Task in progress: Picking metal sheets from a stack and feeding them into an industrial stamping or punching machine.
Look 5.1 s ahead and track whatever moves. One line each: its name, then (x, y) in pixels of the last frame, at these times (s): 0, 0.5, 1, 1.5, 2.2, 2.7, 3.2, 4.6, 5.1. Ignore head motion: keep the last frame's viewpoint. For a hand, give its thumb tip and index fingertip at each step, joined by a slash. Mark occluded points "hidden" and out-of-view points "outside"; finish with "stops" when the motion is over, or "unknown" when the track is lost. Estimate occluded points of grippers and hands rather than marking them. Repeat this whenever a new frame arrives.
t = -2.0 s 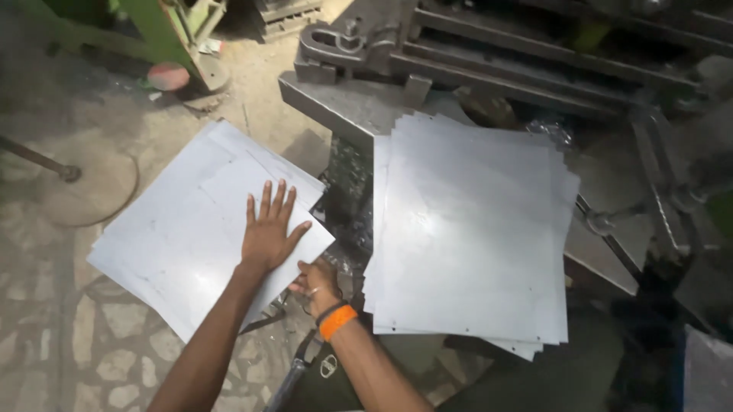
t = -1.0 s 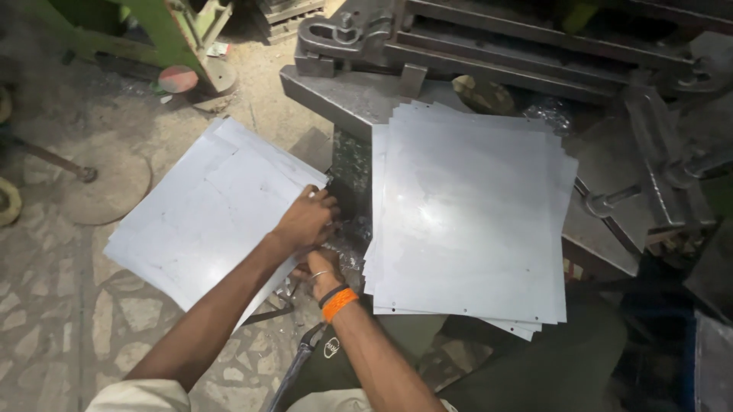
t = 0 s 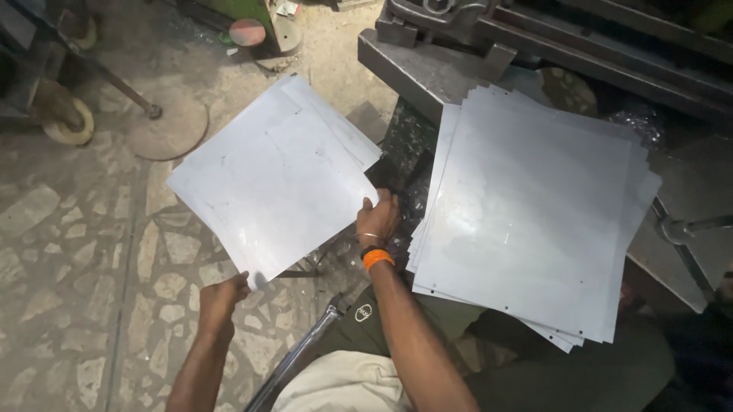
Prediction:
grey metal sheet: (275, 188) (281, 188) (300, 191) (381, 191) (612, 213) (676, 188) (685, 189) (725, 196) (715, 180)
left hand: (246, 273)/(247, 279) (247, 266)/(255, 270) (268, 285)/(278, 283) (284, 103)/(308, 115) (494, 119)/(494, 86) (553, 97)/(537, 44) (560, 71)/(537, 67) (602, 39)/(598, 31) (641, 33)/outside
right hand: (366, 200)/(375, 194) (374, 201)/(382, 192) (325, 227)/(326, 209) (456, 268)/(456, 226) outside outside outside outside outside

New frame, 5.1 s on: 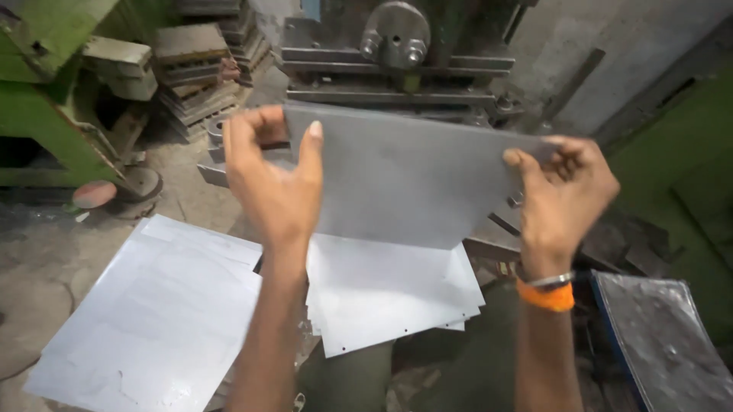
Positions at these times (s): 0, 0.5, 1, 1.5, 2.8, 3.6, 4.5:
grey metal sheet: (401, 181) (389, 180) (368, 253) (251, 294) (188, 326) (386, 183) (397, 186)
left hand: (312, 132)/(285, 119) (318, 108)/(282, 99) (310, 180)/(285, 174) (199, 197)/(181, 195) (147, 266)/(111, 262) (329, 170)/(322, 157) (341, 171)/(333, 158)
right hand: (511, 156)/(541, 145) (472, 190)/(475, 181) (445, 223)/(446, 214) (331, 292)/(331, 281) (237, 328)/(249, 331) (466, 192)/(460, 179) (480, 192)/(475, 190)

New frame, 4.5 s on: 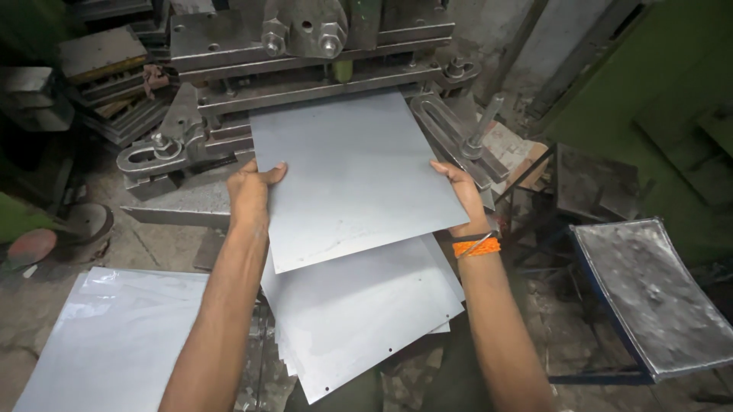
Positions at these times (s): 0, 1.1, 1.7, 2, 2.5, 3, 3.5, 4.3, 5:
grey metal sheet: (349, 174) (350, 176) (349, 185) (335, 254) (360, 247) (355, 212) (350, 189) (353, 180) (349, 178)
left hand: (283, 171)/(272, 157) (283, 169)/(270, 156) (267, 179)/(273, 178) (243, 240)/(290, 222) (284, 277)/(290, 243) (266, 204)/(272, 197) (294, 184)/(285, 158) (305, 175)/(290, 156) (291, 170)/(277, 157)
right hand: (441, 163)/(436, 160) (437, 160)/(433, 161) (437, 181)/(438, 166) (415, 220)/(405, 188) (383, 246)/(404, 179) (451, 215)/(448, 184) (439, 186)/(441, 163) (438, 175)/(433, 160) (432, 159)/(428, 156)

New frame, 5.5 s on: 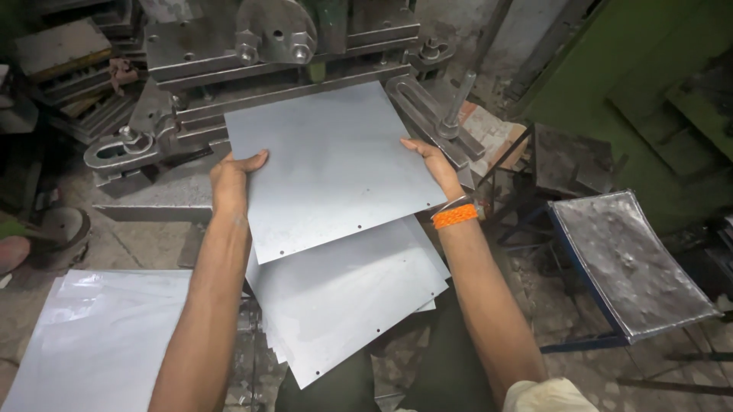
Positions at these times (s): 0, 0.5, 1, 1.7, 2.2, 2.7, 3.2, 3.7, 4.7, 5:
grey metal sheet: (330, 167) (335, 178) (341, 259) (334, 262) (332, 263) (341, 250) (345, 248) (329, 256) (336, 293) (336, 293)
grey metal sheet: (109, 349) (109, 349) (109, 349) (109, 349) (109, 349) (109, 349) (109, 349) (109, 349) outside (118, 403)
stack of punched metal sheets: (344, 292) (344, 292) (344, 292) (339, 268) (334, 266) (341, 253) (346, 251) (332, 259) (338, 302) (338, 302)
left hand: (267, 160)/(251, 145) (269, 173)/(257, 161) (263, 246)/(209, 225) (274, 256)/(247, 244) (276, 250)/(252, 247) (259, 246)/(229, 236) (273, 233)/(243, 228) (292, 226)/(240, 226) (83, 276)/(86, 280) (2, 371)/outside
right hand: (405, 142)/(403, 142) (404, 152)/(411, 141) (414, 222)/(427, 200) (407, 244)/(410, 239) (393, 256)/(408, 246) (415, 251)/(420, 237) (410, 242)/(412, 234) (367, 249)/(406, 221) (186, 362)/(177, 330) (206, 398)/(228, 351)

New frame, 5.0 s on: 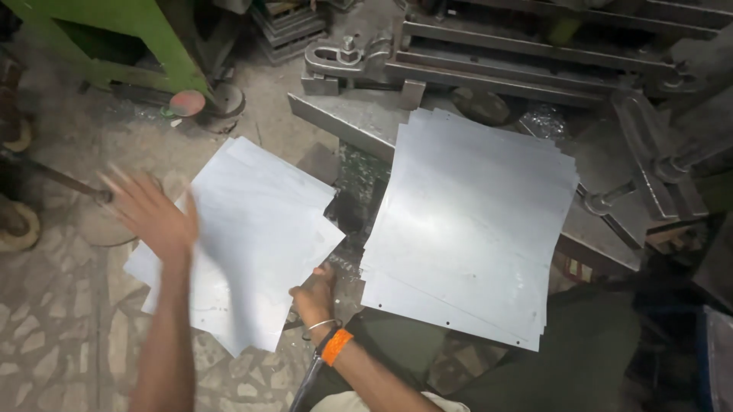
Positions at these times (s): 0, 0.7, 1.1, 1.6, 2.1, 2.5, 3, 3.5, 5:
grey metal sheet: (246, 254) (272, 236) (496, 169) (516, 146) (514, 146) (516, 147) (510, 152) (428, 261) (513, 145)
left hand: (190, 183)/(139, 172) (217, 218)/(199, 216) (432, 157)/(426, 140) (456, 122)/(446, 107) (455, 124)/(449, 111) (460, 123)/(452, 112) (431, 125)/(430, 121) (388, 191)/(397, 182) (459, 121)/(447, 103)
right hand: (296, 291)/(325, 263) (329, 241)/(325, 225) (576, 198)/(588, 185) (606, 169)/(602, 159) (605, 173)/(600, 168) (602, 170)/(599, 162) (599, 165)/(597, 154) (493, 185)/(490, 125) (615, 174)/(620, 170)

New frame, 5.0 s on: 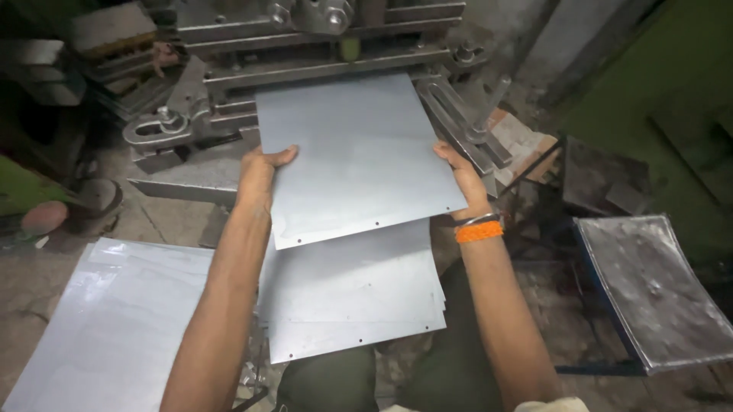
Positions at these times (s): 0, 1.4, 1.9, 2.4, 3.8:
grey metal sheet: (353, 156) (366, 263) (373, 269) (369, 267) (349, 266)
grey metal sheet: (120, 332) (120, 332) (120, 332) (120, 332) (159, 357)
left hand: (295, 155)/(282, 141) (298, 237)/(242, 212) (303, 238)/(250, 209) (298, 239)/(248, 215) (72, 277)/(35, 269)
right hand: (438, 149)/(441, 143) (420, 237)/(447, 202) outside/(718, 286) unknown

